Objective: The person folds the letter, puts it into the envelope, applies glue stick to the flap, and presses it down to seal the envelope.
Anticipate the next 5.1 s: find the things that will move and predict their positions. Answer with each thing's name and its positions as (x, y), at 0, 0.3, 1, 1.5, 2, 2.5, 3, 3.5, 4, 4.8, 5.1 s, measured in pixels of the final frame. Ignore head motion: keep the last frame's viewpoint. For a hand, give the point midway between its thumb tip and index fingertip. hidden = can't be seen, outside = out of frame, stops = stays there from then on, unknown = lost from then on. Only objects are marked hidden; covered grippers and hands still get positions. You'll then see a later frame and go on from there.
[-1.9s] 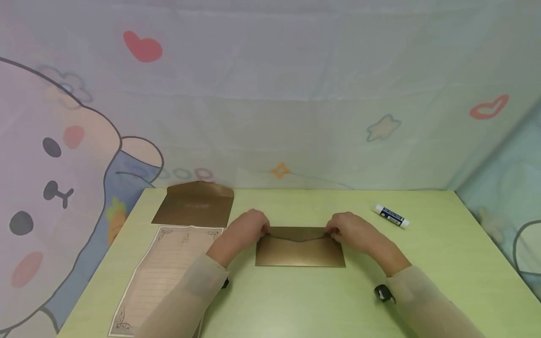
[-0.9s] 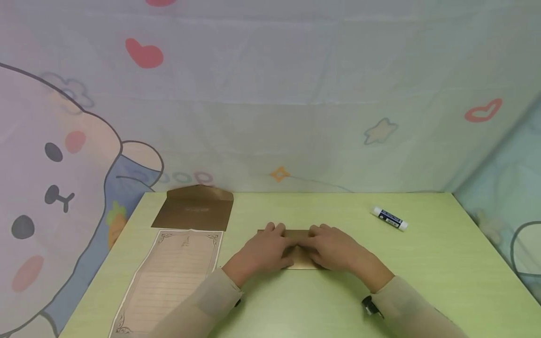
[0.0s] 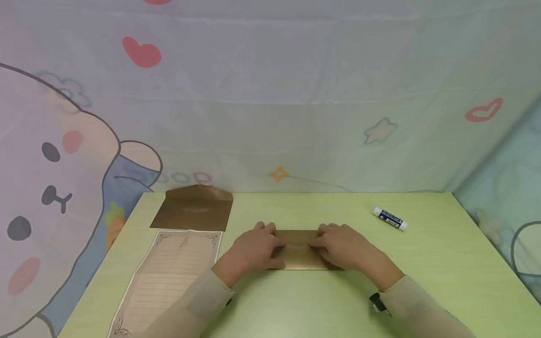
gold-brown envelope: (299, 250) (299, 250) (296, 250) (296, 250) (300, 250) (301, 251) (299, 250) (297, 232) (297, 214) (297, 209) (298, 209)
left hand: (282, 250) (273, 248) (273, 253) (271, 253) (272, 252) (290, 249) (274, 254) (266, 241) (267, 220) (267, 214) (258, 210)
right hand: (310, 243) (318, 242) (292, 244) (289, 242) (316, 241) (313, 245) (318, 250) (323, 241) (319, 223) (318, 215) (318, 214)

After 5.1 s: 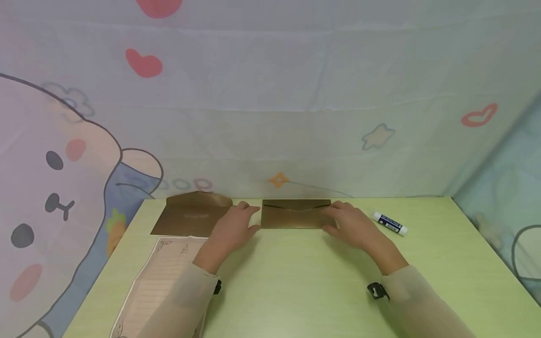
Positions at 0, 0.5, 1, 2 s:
left hand: (258, 216) (204, 220) (173, 252) unknown

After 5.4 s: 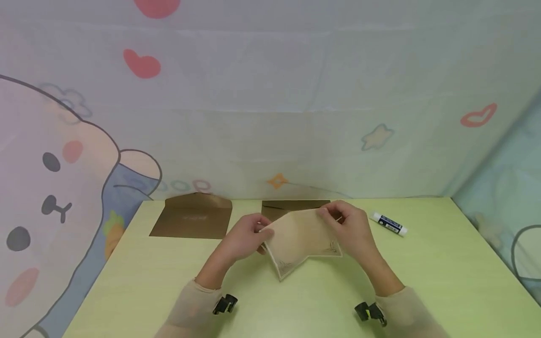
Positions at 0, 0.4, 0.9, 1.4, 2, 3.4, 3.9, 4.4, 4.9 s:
cream lined letter paper: (299, 238) (293, 226) (288, 233) (296, 236) (301, 227) (285, 223) (294, 233) (303, 254) (289, 222)
left hand: (272, 227) (283, 222) (282, 219) (293, 224) (277, 220) (272, 209) (268, 225) (290, 239) (274, 220)
right hand: (313, 211) (286, 237) (289, 224) (293, 223) (307, 215) (304, 219) (310, 215) (300, 221) (304, 210)

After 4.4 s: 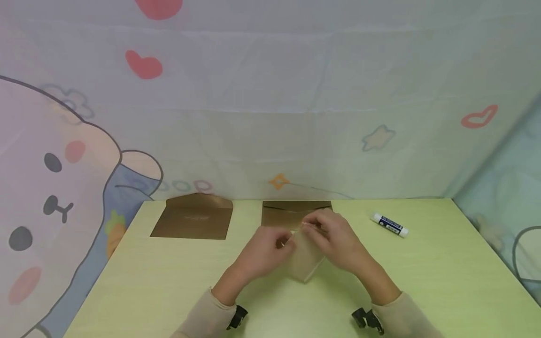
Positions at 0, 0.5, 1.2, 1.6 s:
cream lined letter paper: (303, 254) (289, 223) (293, 223) (306, 220)
left hand: (290, 239) (274, 220) (268, 216) (235, 210)
right hand: (300, 222) (304, 210) (305, 220) (315, 217)

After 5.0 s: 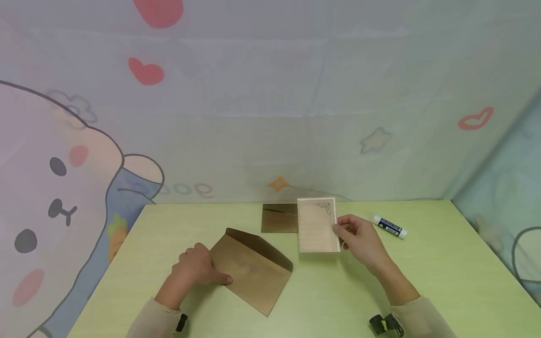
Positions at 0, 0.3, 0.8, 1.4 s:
gold-brown envelope: (249, 271) (249, 271) (250, 269) (250, 247)
left hand: (219, 264) (218, 263) (220, 257) (224, 228)

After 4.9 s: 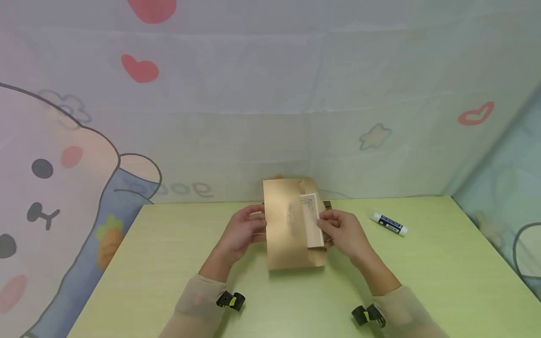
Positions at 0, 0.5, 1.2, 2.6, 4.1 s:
gold-brown envelope: (291, 224) (293, 226) (299, 226) (275, 206) (287, 229)
left hand: (265, 212) (269, 215) (273, 216) (259, 208) (246, 222)

